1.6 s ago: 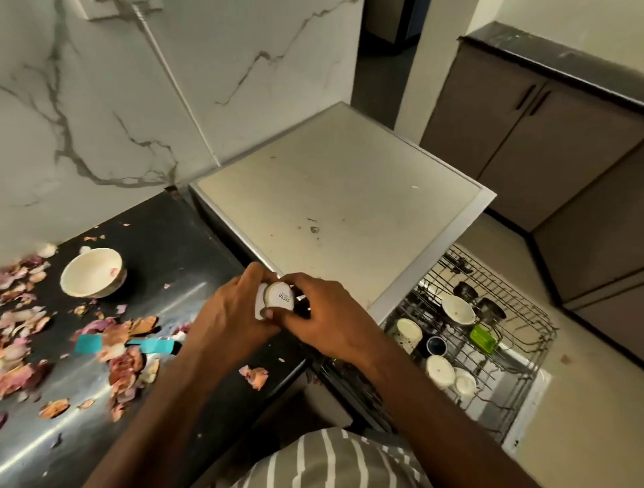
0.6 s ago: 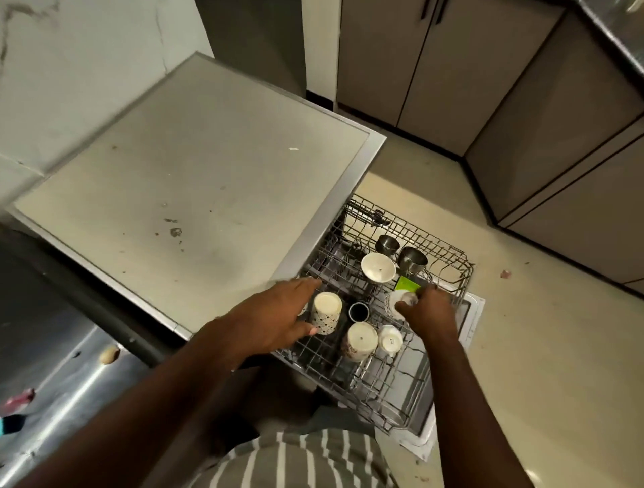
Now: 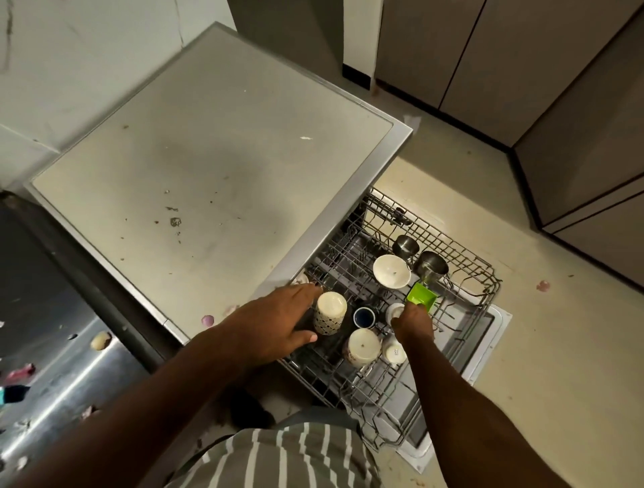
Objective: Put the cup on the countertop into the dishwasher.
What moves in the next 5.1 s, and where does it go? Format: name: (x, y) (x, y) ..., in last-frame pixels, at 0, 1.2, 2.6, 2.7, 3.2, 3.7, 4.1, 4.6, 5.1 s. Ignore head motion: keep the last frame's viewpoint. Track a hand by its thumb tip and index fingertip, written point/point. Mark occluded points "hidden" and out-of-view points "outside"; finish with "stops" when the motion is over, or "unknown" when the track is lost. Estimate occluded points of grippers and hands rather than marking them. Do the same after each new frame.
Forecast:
wide white floral teacup: outside outside outside outside (162, 355) (355, 266) (354, 247) (353, 247) (339, 247)
left hand: (318, 330)/(326, 282) (151, 346)/(127, 295) outside outside (151, 334)/(156, 339) (264, 314)/(278, 306) (270, 299)/(283, 291) (284, 305)/(296, 296) (265, 338)/(276, 318)
right hand: (396, 320)/(406, 312) (161, 334)/(164, 299) (13, 402)/(24, 358) (14, 387)/(22, 336) (203, 341)/(201, 331) (363, 280)/(356, 270) (358, 257)/(357, 250) (359, 265)/(353, 256) (335, 282)/(335, 249)

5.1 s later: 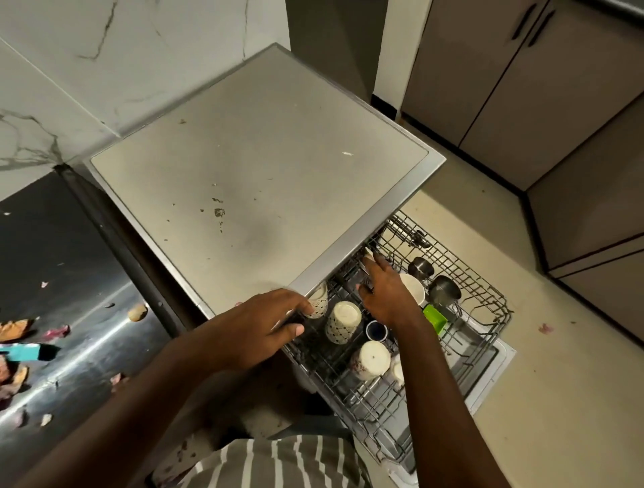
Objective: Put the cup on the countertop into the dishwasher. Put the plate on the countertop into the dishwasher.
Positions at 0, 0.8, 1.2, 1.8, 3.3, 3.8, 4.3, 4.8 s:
left hand: (301, 326)/(312, 309) outside outside outside outside outside/(194, 450) outside/(309, 418) outside/(349, 423)
right hand: (361, 287)/(363, 258) (5, 431)/outside outside outside outside outside/(213, 443) outside/(384, 449) outside/(439, 450)

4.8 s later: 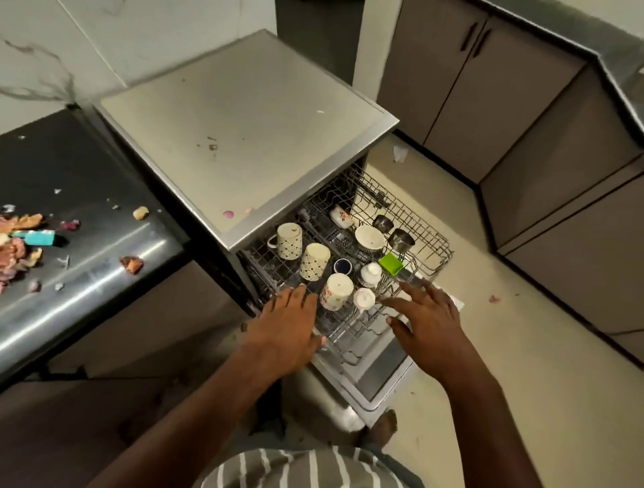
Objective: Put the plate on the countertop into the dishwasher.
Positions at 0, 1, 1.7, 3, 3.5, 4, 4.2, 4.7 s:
wire dishwasher cup rack: (347, 262) (347, 262) (347, 262) (310, 220) (305, 214) stops
left hand: (324, 330)/(314, 284) (381, 346)/(357, 314) (387, 338)/(379, 321) (303, 254)/(305, 250) unknown
right hand: (389, 317)/(380, 295) (419, 305)/(406, 286) (416, 299)/(392, 292) (333, 226)/(328, 229) unknown

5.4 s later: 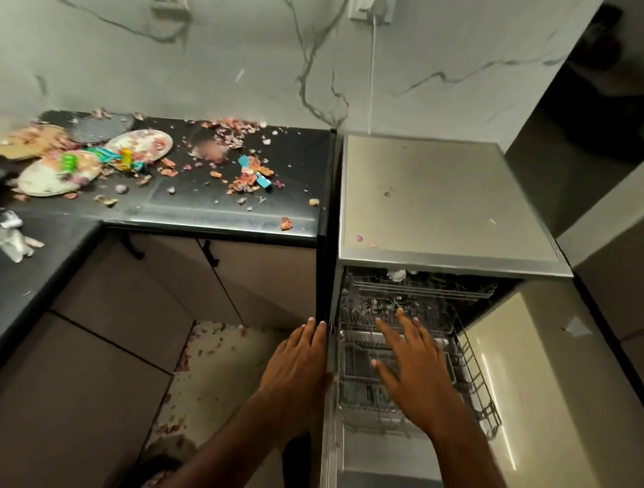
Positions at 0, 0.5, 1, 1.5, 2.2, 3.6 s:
left hand: (337, 370)/(324, 312) (299, 355)/(276, 301) (187, 311)/(174, 270) (190, 315)/(184, 279) (226, 274)/(214, 239) (94, 191)/(83, 192)
right hand: (372, 356)/(380, 312) (336, 354)/(341, 310) (221, 308)/(228, 271) (216, 310)/(224, 277) (248, 274)/(253, 246) (122, 187)/(116, 171)

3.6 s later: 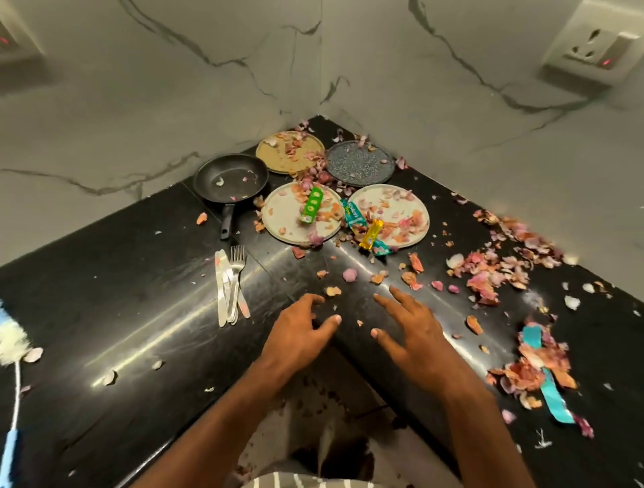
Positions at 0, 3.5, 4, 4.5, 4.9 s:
round off-white plate: (302, 212) (463, 285) (505, 318) (566, 363) outside
right hand: (373, 331)/(375, 294) (596, 307)/(579, 298) outside outside outside

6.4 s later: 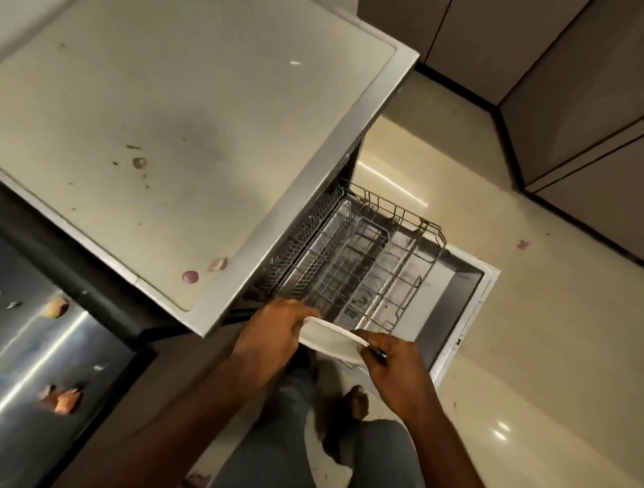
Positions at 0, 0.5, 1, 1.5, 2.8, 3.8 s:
round off-white plate: (334, 340) (315, 281) (295, 259) (295, 263) (297, 283) hidden
left hand: (301, 321)/(321, 313) (296, 286)/(303, 275) (296, 272)/(282, 260) (287, 276)/(285, 267) (310, 319)/(306, 309) outside
right hand: (361, 350)/(348, 330) (331, 297)/(329, 283) (315, 283)/(309, 271) (319, 299)/(313, 288) (317, 312)/(298, 305) outside

